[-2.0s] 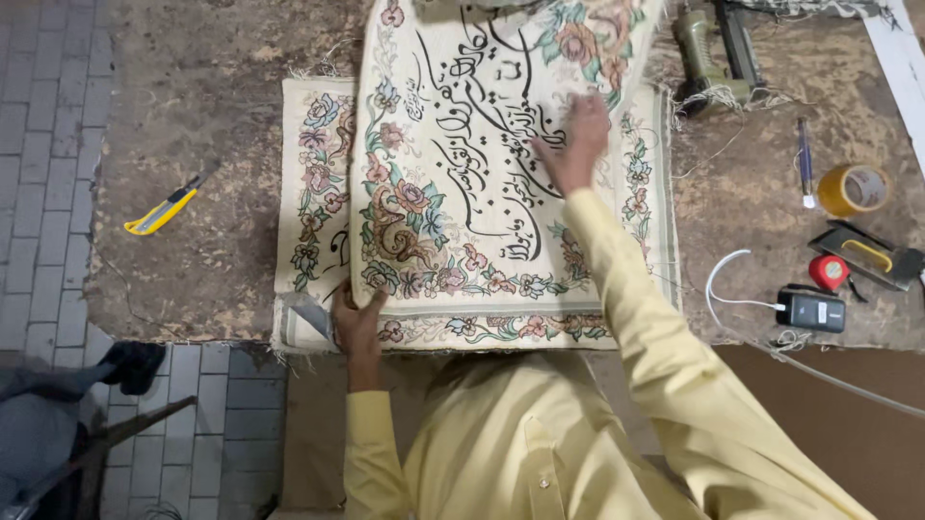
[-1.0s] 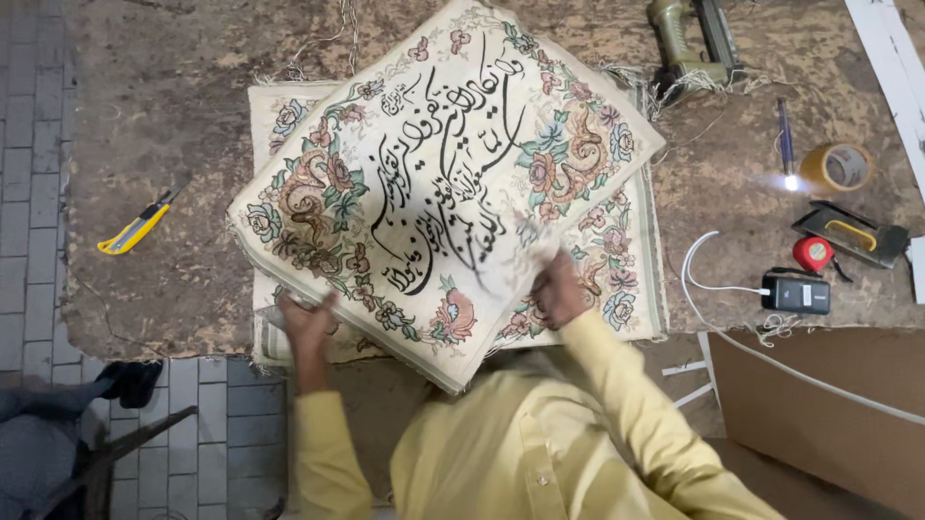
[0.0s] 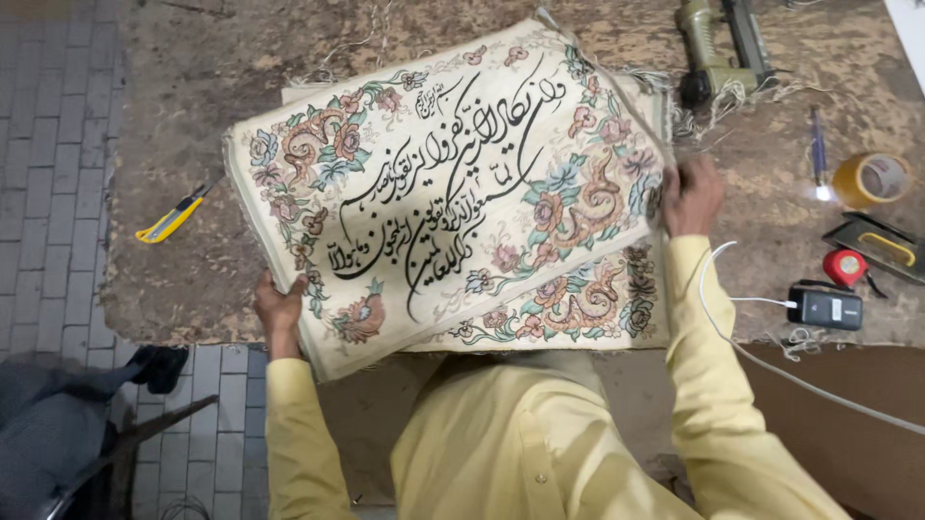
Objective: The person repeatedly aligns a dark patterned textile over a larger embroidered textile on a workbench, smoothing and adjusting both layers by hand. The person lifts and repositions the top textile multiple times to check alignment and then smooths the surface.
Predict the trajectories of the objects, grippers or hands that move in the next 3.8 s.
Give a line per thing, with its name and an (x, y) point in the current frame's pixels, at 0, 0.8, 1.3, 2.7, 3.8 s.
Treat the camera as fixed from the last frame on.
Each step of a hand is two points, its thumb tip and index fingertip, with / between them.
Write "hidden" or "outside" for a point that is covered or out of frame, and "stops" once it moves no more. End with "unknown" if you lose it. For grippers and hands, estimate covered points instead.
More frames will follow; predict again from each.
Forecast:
cream floral calligraphy textile with dark back: (451, 195) (488, 210) stops
left hand: (307, 273)/(288, 263) (317, 295)/(284, 267) (296, 301)/(264, 285) (448, 252)/(431, 217) (362, 139)/(321, 111)
right hand: (671, 171)/(675, 170) (693, 295)/(699, 296) (680, 301)/(681, 300) (553, 267)/(580, 228) (621, 108)/(668, 80)

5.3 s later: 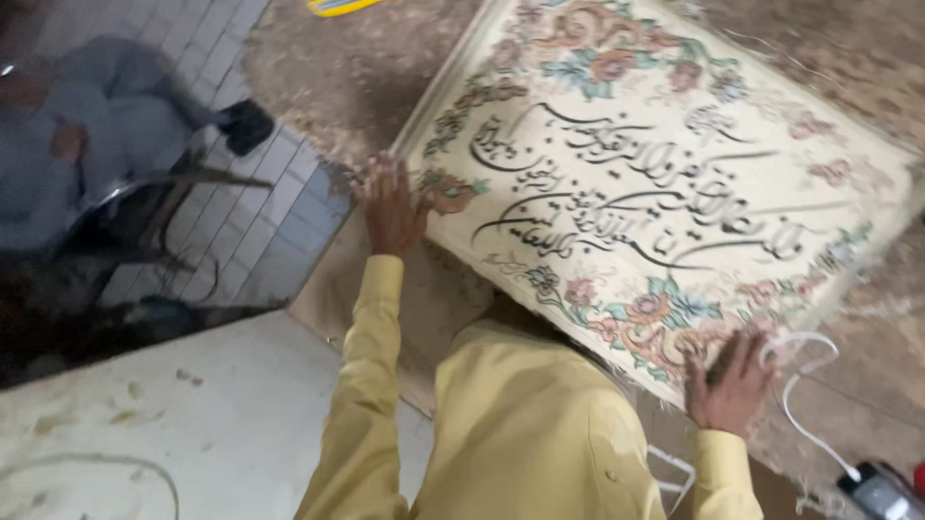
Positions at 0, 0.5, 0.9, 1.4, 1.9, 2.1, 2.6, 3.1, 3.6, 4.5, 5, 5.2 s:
cream floral calligraphy textile with dark back: hidden hidden hidden outside outside outside outside (643, 127) (622, 175) (643, 168) (664, 167) (667, 170)
left hand: (440, 197)/(406, 158) (400, 192)/(376, 157) (551, 217)/(554, 190) (607, 276)/(592, 218) (616, 275)/(602, 210) (689, 254)/(679, 178) outside (533, 247)/(549, 232) (481, 224)/(525, 230) (476, 171)/(476, 170) (481, 174)/(495, 168) (484, 169)/(492, 167)
right hand: (687, 359)/(739, 334) (695, 400)/(749, 384) outside outside outside outside outside (668, 413)/(667, 397) (683, 227)/(667, 209) (795, 165)/(851, 158) (483, 219)/(509, 173) (529, 190)/(530, 180)

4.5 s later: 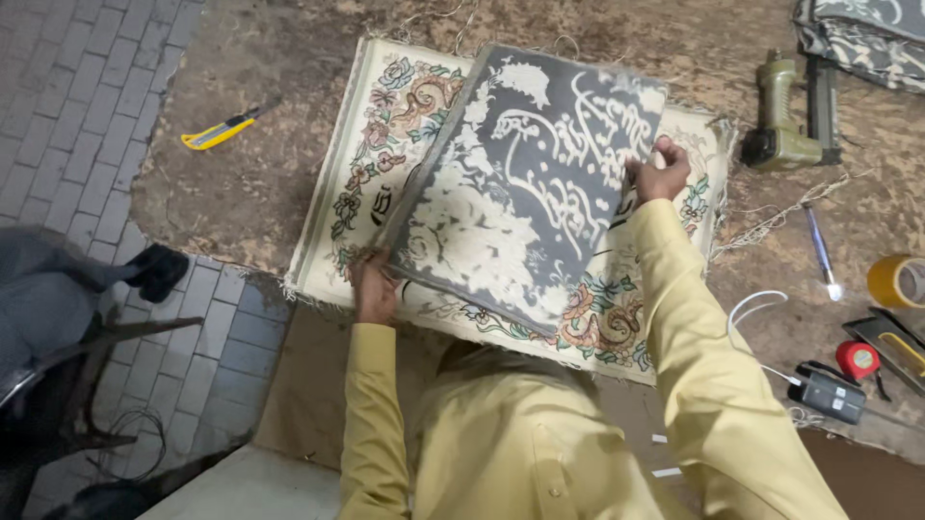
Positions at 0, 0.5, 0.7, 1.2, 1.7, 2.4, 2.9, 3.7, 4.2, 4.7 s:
cream floral calligraphy textile with dark back: (523, 188) (536, 182) (541, 184) (545, 224) (562, 231) (502, 211) (516, 210) stops
left hand: (387, 237)/(388, 236) (392, 238)/(403, 228) (393, 232)/(401, 228) (325, 246)/(327, 244) (409, 154)/(388, 144) (333, 156)/(318, 153) (334, 225)/(322, 205) (349, 162)/(313, 149) (361, 125)/(341, 109) (328, 207)/(309, 187)
right hand: (630, 148)/(663, 131) (405, 275)/(413, 228) (437, 236)/(435, 228) (682, 328)/(691, 317) (695, 322)/(696, 295) (686, 248)/(718, 230) (664, 309)/(714, 283) (667, 281)/(708, 263) (679, 255)/(700, 239) (678, 277)/(692, 262)

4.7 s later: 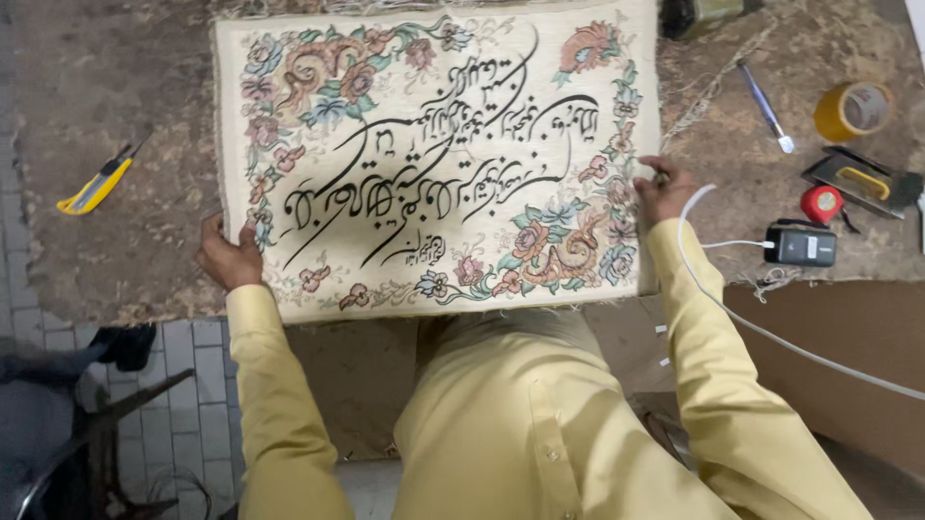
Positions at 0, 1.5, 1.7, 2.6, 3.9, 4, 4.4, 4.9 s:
left hand: (252, 223)/(221, 210) (304, 267)/(254, 245) (419, 224)/(381, 186) (376, 66)/(327, 37) (496, 213)/(483, 192) (520, 193)/(500, 176) (515, 200)/(497, 188) (517, 195)/(493, 179)
right hand: (632, 176)/(642, 155) (607, 227)/(643, 184) (523, 219)/(566, 179) (562, 69)/(596, 25) (812, 70)/(832, 39) outside unknown

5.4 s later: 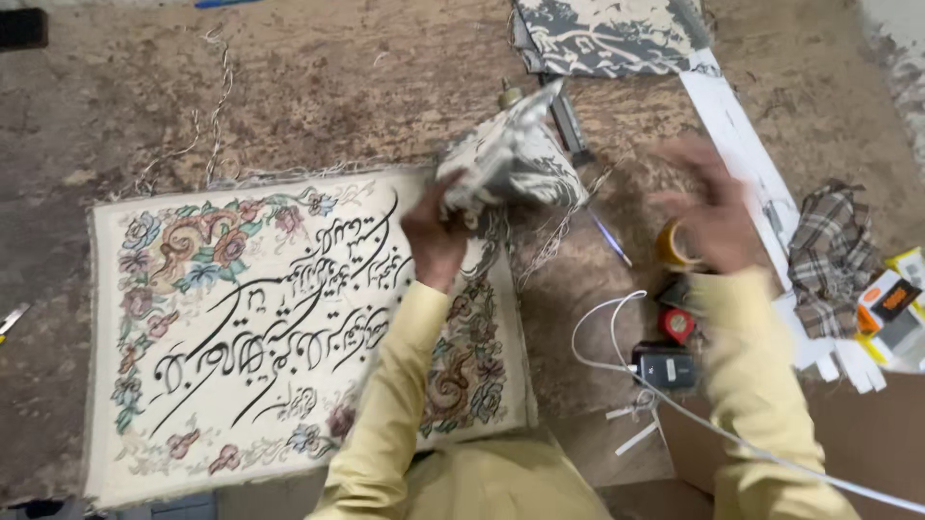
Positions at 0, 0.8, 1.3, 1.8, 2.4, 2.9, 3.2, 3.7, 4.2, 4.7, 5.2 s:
cream floral calligraphy textile with dark back: (513, 156) (364, 329) (350, 317) (322, 342) (321, 348) (301, 330) (309, 330) (316, 323) (327, 316) (322, 311) (312, 315)
left hand: (452, 199)/(455, 165) (377, 391)/(357, 349) (257, 354)/(268, 351) (215, 469)/(208, 458) (187, 427)/(137, 415) (184, 449)/(133, 458) (170, 429)/(74, 433) (137, 360)/(128, 338) (148, 340)/(106, 315) (133, 431)/(104, 414) (143, 449)/(89, 431)
right hand: (678, 214)/(694, 170) (453, 391)/(473, 360) (474, 360)/(494, 328) (533, 362)/(547, 344) (476, 318)/(472, 304) (411, 173)/(405, 162) (416, 208)/(447, 179) (461, 174)/(475, 154) (490, 179)/(499, 164) (505, 284)/(521, 261) (498, 367)/(533, 323)

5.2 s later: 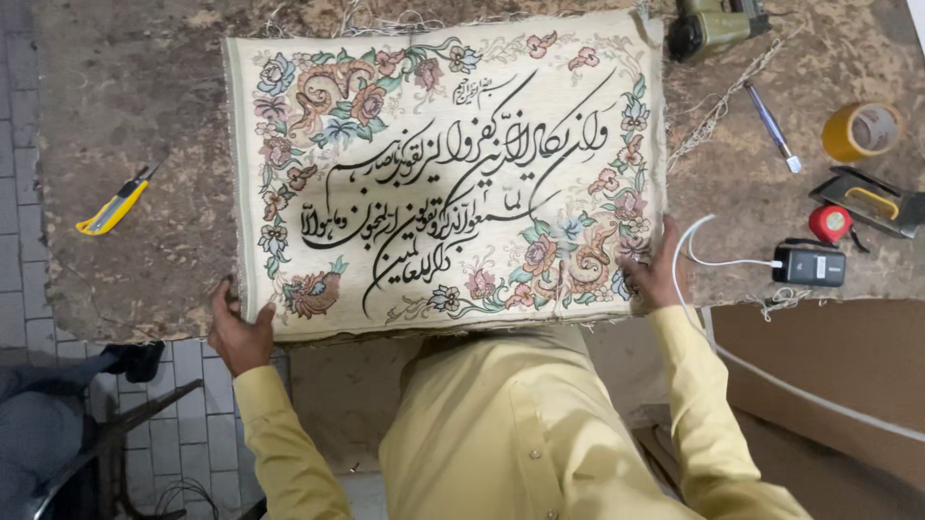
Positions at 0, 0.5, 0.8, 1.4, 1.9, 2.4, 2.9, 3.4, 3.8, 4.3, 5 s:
left hand: (273, 306)/(227, 283) (273, 309)/(244, 293) (275, 310)/(260, 297) (442, 181)/(429, 148) (374, 121)/(327, 100) (322, 105)/(274, 82) (331, 307)/(295, 275) (300, 292)/(259, 277) (505, 218)/(488, 197) (518, 210)/(489, 180) outside
right hand: (624, 255)/(672, 210) (645, 274)/(672, 262) (653, 268)/(668, 267) (474, 191)/(494, 150) (545, 77)/(589, 31) (584, 54)/(637, 22) (570, 280)/(599, 238) (816, 269)/(817, 272) outside outside outside

